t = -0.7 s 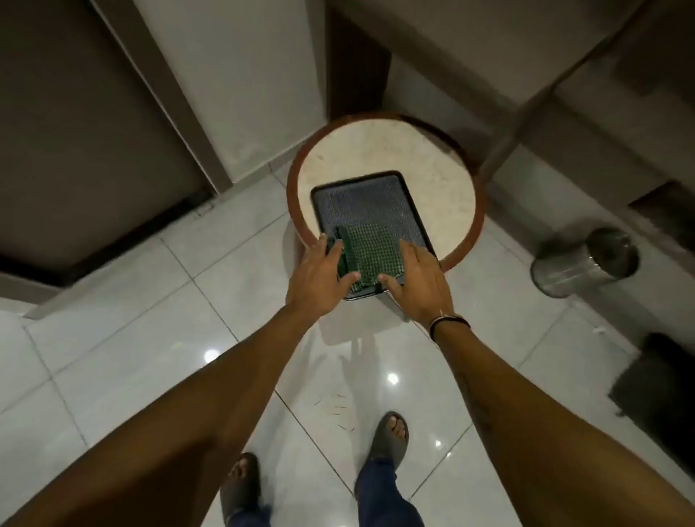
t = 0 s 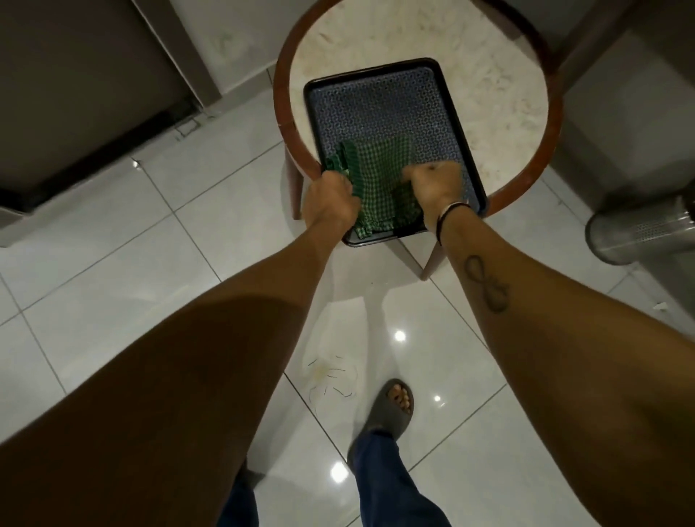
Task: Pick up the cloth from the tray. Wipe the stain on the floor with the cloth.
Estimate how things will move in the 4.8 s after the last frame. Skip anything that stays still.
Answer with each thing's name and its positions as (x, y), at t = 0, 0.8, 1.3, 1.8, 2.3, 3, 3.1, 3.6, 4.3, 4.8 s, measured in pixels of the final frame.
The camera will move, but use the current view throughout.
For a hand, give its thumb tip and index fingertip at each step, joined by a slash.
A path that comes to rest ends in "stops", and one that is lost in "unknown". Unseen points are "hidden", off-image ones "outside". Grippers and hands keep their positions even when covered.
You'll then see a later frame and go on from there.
green checkered cloth: (377, 185) (259, 468) (270, 484) (314, 426) (316, 404) (330, 412) (346, 388) (345, 385) (353, 358) (377, 397)
left hand: (349, 199)/(347, 200) (240, 451)/(256, 435) (247, 475)/(251, 468) (284, 426)/(281, 389) (284, 432)/(277, 384) (283, 432)/(275, 373) stops
right hand: (410, 182)/(414, 186) (287, 477)/(282, 475) (287, 490)/(285, 491) (299, 425)/(316, 408) (301, 402)/(320, 385) (318, 412)/(335, 393) (333, 384)/(355, 372) (332, 382)/(352, 367) (339, 353)/(362, 345) (364, 390)/(389, 384)

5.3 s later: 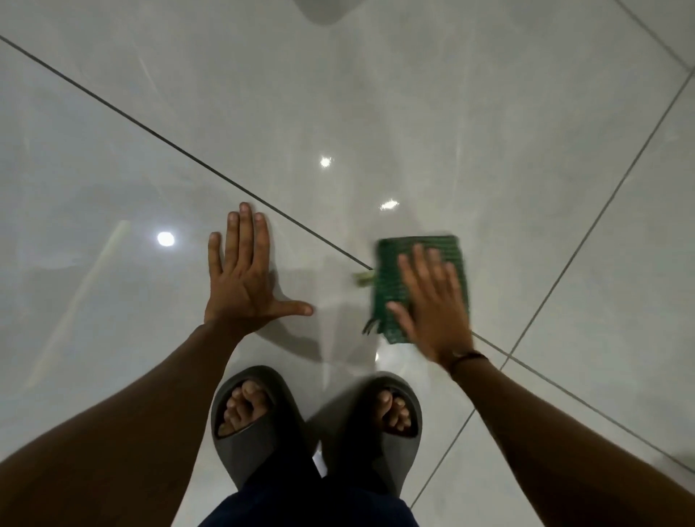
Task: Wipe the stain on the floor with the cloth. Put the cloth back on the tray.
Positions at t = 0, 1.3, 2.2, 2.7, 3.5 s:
green checkered cloth: (420, 288) (414, 175) (336, 233) (350, 259) hidden
left hand: (323, 313)/(259, 217) (281, 308)/(199, 229) (280, 277)/(231, 237) (351, 221)/(344, 257) unknown
right hand: (391, 301)/(408, 255) (380, 179)/(418, 145) (307, 253)/(315, 200) (366, 251)/(363, 256) unknown

